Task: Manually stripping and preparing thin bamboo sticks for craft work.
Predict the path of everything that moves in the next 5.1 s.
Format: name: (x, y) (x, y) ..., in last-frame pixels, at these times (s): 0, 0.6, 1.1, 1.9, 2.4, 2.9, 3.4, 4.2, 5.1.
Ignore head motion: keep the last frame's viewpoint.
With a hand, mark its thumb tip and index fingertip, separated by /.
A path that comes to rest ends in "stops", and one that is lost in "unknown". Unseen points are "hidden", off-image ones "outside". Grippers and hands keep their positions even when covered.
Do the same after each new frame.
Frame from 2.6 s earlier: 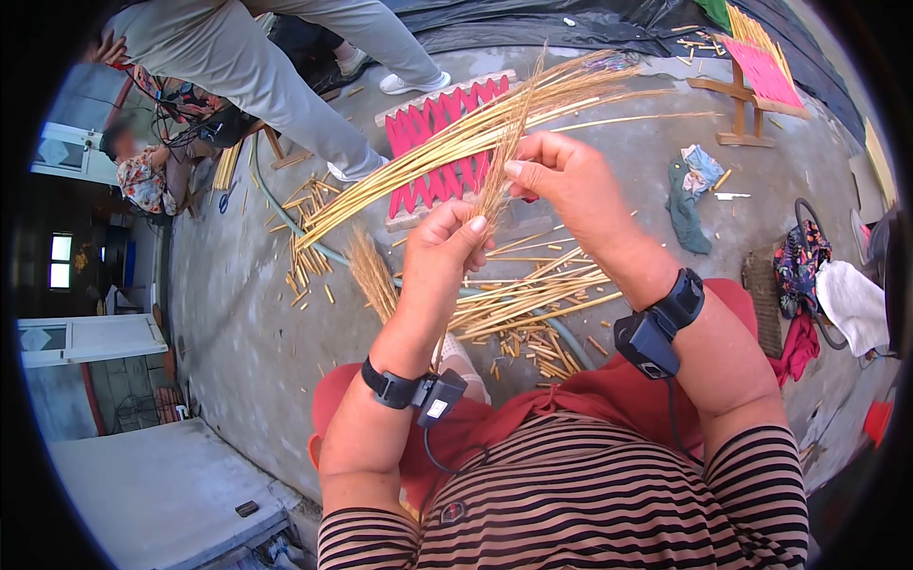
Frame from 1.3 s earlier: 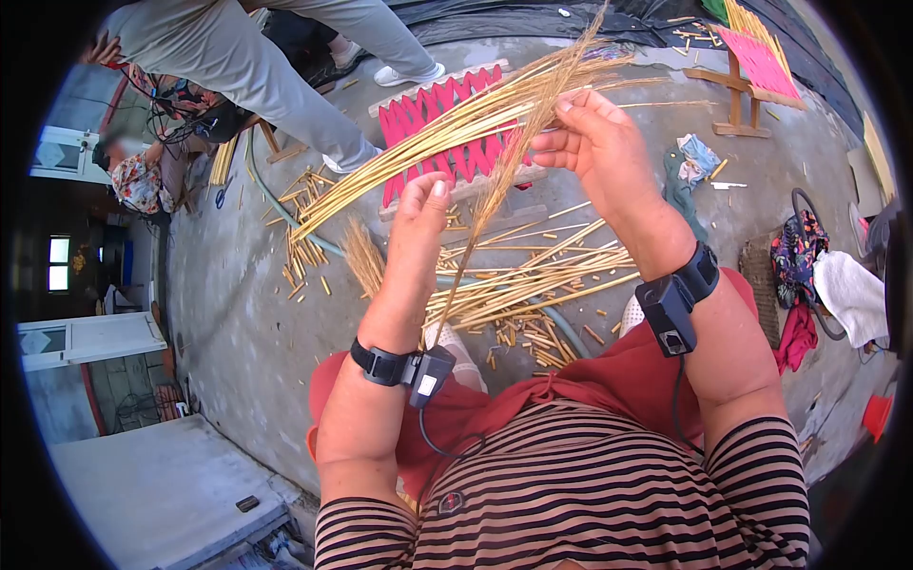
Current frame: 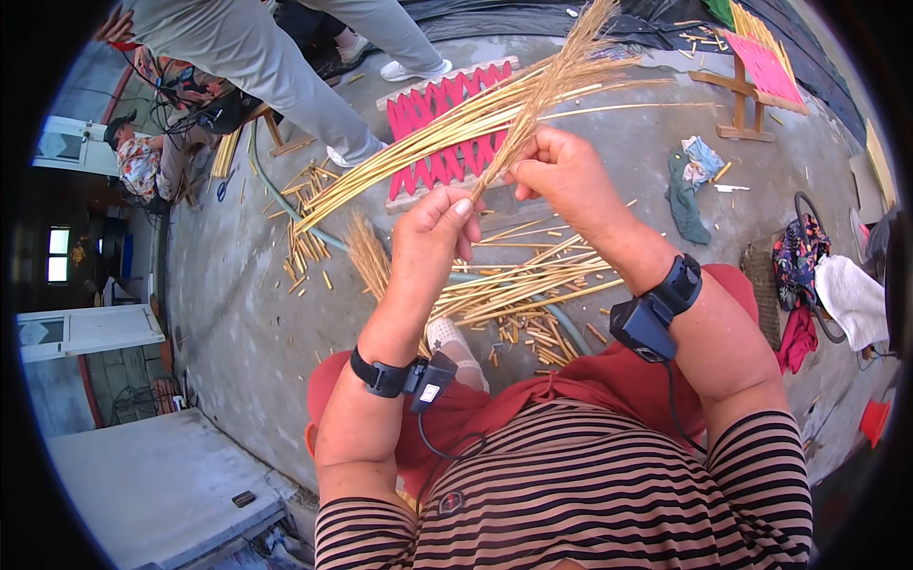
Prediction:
thin stalk with a full feathery tassel: (488, 177) (483, 180) (493, 184) (479, 189) (497, 177) (481, 170) (289, 291) hidden hidden
left hand: (466, 201)/(480, 207) (462, 201)/(477, 207) (476, 205)/(485, 207) (471, 202)/(470, 196) (464, 200)/(475, 194) (394, 218)/(405, 211) (303, 357)/(303, 348) (361, 317)/(370, 312) (474, 147)/(472, 130)
right hand: (516, 166)/(512, 167) (509, 172)/(506, 173) (524, 167)/(518, 169) (508, 159)/(510, 168) (547, 129)/(541, 146) (641, 65)/(627, 87) (655, 57)/(652, 69) (534, 147)/(538, 140) (596, 106)/(599, 85)

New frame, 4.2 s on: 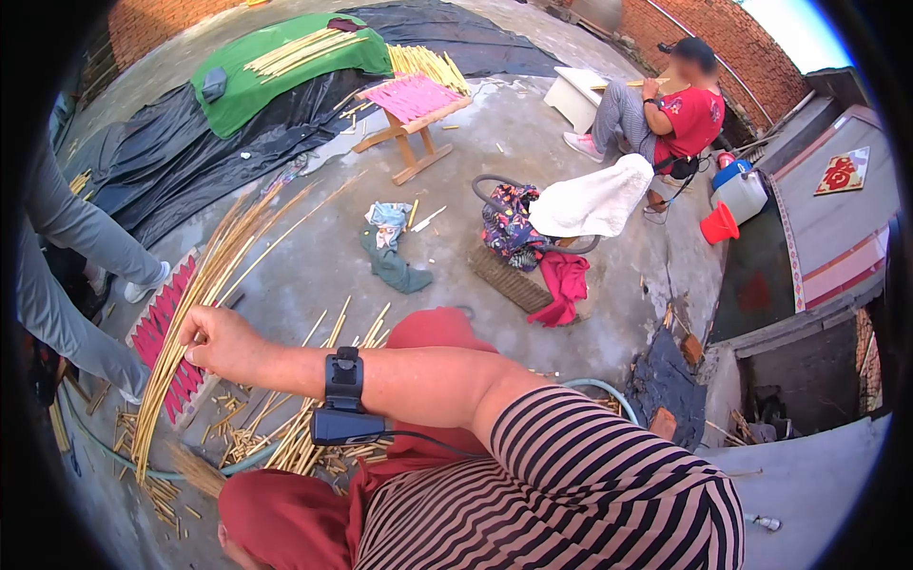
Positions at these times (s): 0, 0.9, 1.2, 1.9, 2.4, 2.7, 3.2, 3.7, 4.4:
thin stalk with a sparse tassel: hidden hidden hidden (214, 245) (176, 289) (155, 351) (194, 331) (176, 362) (178, 334)
left hand: (215, 524)/(220, 517) (189, 355)/(181, 342) (204, 337)/(200, 332) (187, 328)/(187, 323) (158, 389)/(159, 376) (172, 411)/(175, 401) (194, 415)/(185, 398) unknown
right hand: (192, 353)/(191, 347) (197, 307)/(191, 290) (194, 320)/(190, 318) (204, 340)/(196, 335) (196, 296)/(193, 294) (177, 373)/(157, 347) (180, 347)/(181, 352) (171, 360)/(173, 367) (173, 370)/(176, 372)

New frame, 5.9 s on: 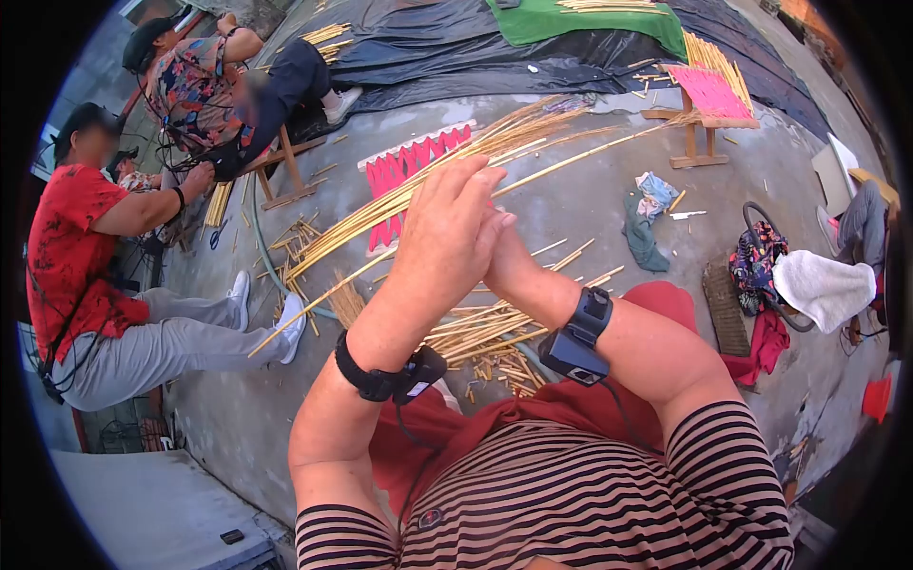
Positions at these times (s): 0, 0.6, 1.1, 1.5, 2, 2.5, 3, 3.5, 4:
thin stalk with a sparse tassel: (495, 194) (426, 189) (430, 220) (435, 221) (441, 219) (432, 211) (444, 218) (446, 221) (431, 220)
left hand: (503, 221)/(502, 173) (424, 193)/(429, 181) (429, 226)/(435, 224) (435, 228)/(437, 224) (435, 223)/(433, 227) (424, 222)/(426, 224) (440, 228)/(440, 229) (442, 231)/(441, 235) (429, 231)/(429, 234)
right hand: (450, 217)/(437, 211) (453, 199)/(443, 198) (439, 200)/(432, 199) (441, 214)/(443, 215) (448, 221)/(449, 219) (472, 205)/(474, 196) (451, 218)/(451, 216) (460, 219)/(459, 218) (455, 202)/(459, 200)

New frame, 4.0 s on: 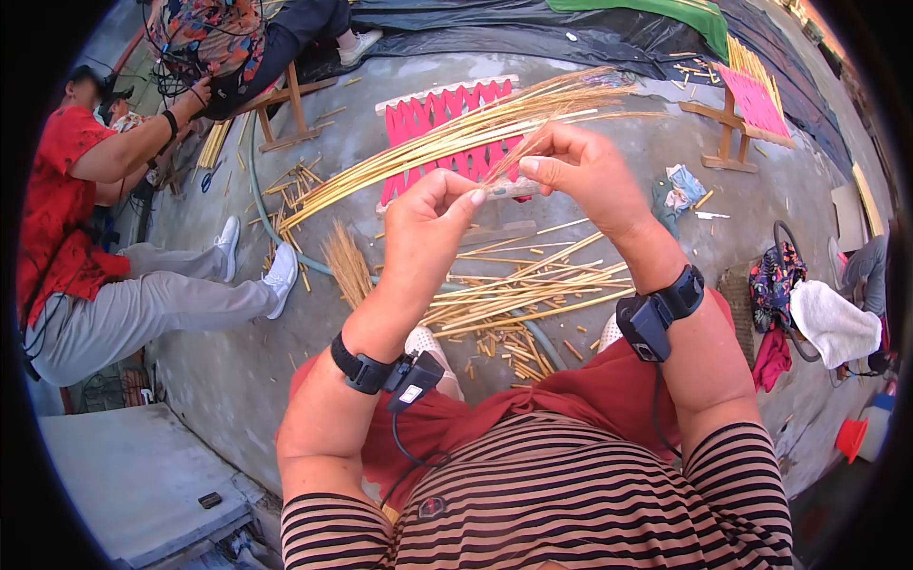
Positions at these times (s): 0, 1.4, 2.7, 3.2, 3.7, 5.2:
thin stalk with a sparse tassel: (486, 182) (500, 189) (485, 187) (501, 193) (485, 162) (306, 282)
left hand: (481, 196)/(479, 199) (492, 201)/(491, 202) (474, 186)/(481, 195) (495, 199)/(492, 198) (481, 173)/(483, 172) (293, 383)/(297, 380)
right hand: (525, 165)/(526, 163) (518, 183)/(513, 181) (503, 195)/(487, 168) (532, 155)/(529, 158) (590, 124)/(588, 131) (505, 172)/(490, 175)

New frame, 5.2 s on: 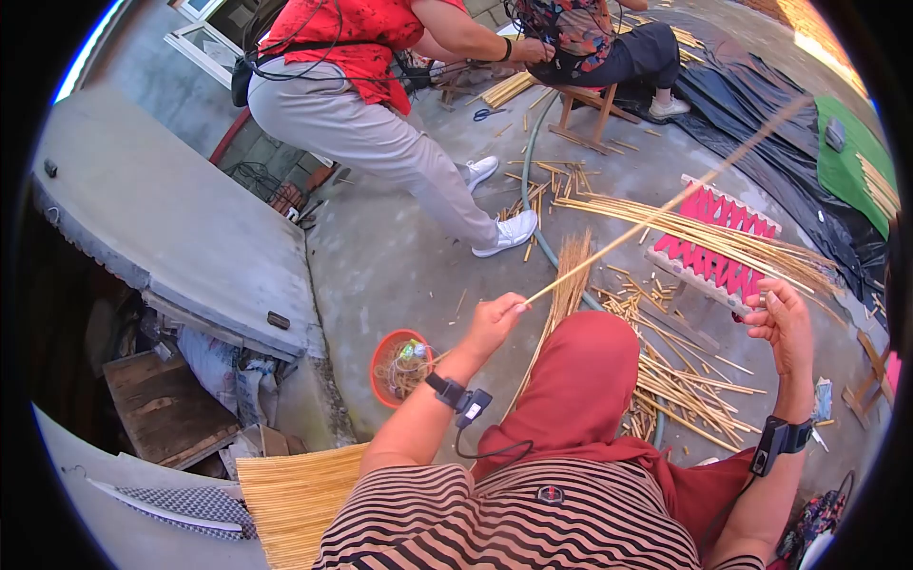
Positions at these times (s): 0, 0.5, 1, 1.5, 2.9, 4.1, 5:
thin stalk with a sparse tassel: (599, 254) (484, 345) (520, 365) hidden hidden hidden hidden
thin stalk with a bushy tassel: hidden hidden hidden hidden hidden (750, 250) (759, 291)
left hand: (523, 307)/(527, 308) (472, 405)/(475, 405) (502, 400)/(500, 403) (507, 418)/(502, 416) (715, 263)/(714, 251) (698, 238)/(702, 229) (754, 295)/(757, 294)
right hand: (773, 288)/(763, 284) (739, 323)/(733, 324) (715, 347)/(713, 346) (707, 362)/(708, 359) (718, 381)/(717, 371) (854, 290)/(846, 285) (768, 295)/(765, 298)

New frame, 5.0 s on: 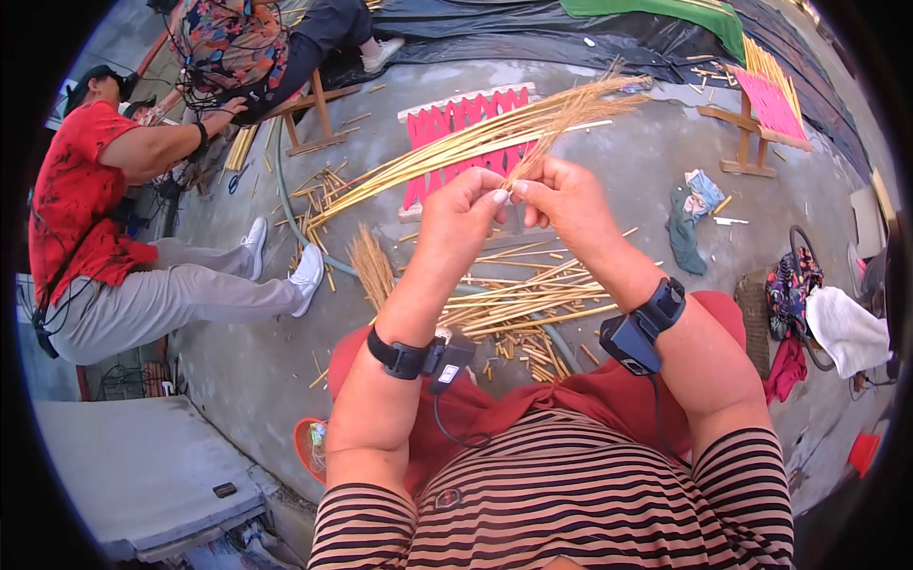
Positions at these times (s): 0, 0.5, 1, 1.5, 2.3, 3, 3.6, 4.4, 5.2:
thin stalk with a bushy tassel: (506, 187) (501, 195) (495, 205) (492, 203) (506, 201) (503, 207) (499, 205) (504, 212) (503, 215)
left hand: (504, 194)/(509, 191) (494, 201)/(497, 202) (493, 215)/(498, 214) (490, 208)/(494, 207) (503, 207)/(506, 212) (498, 213)/(503, 219) (495, 209)/(504, 207) (499, 217)/(506, 217) (499, 217)/(506, 225)
right hand: (519, 184)/(519, 188) (514, 192)/(511, 194) (507, 203)/(508, 206) (508, 204)/(508, 203) (513, 204)/(519, 205) (514, 210)/(515, 212) (528, 194)/(528, 195) (528, 202)/(526, 201) (521, 219)/(516, 216)

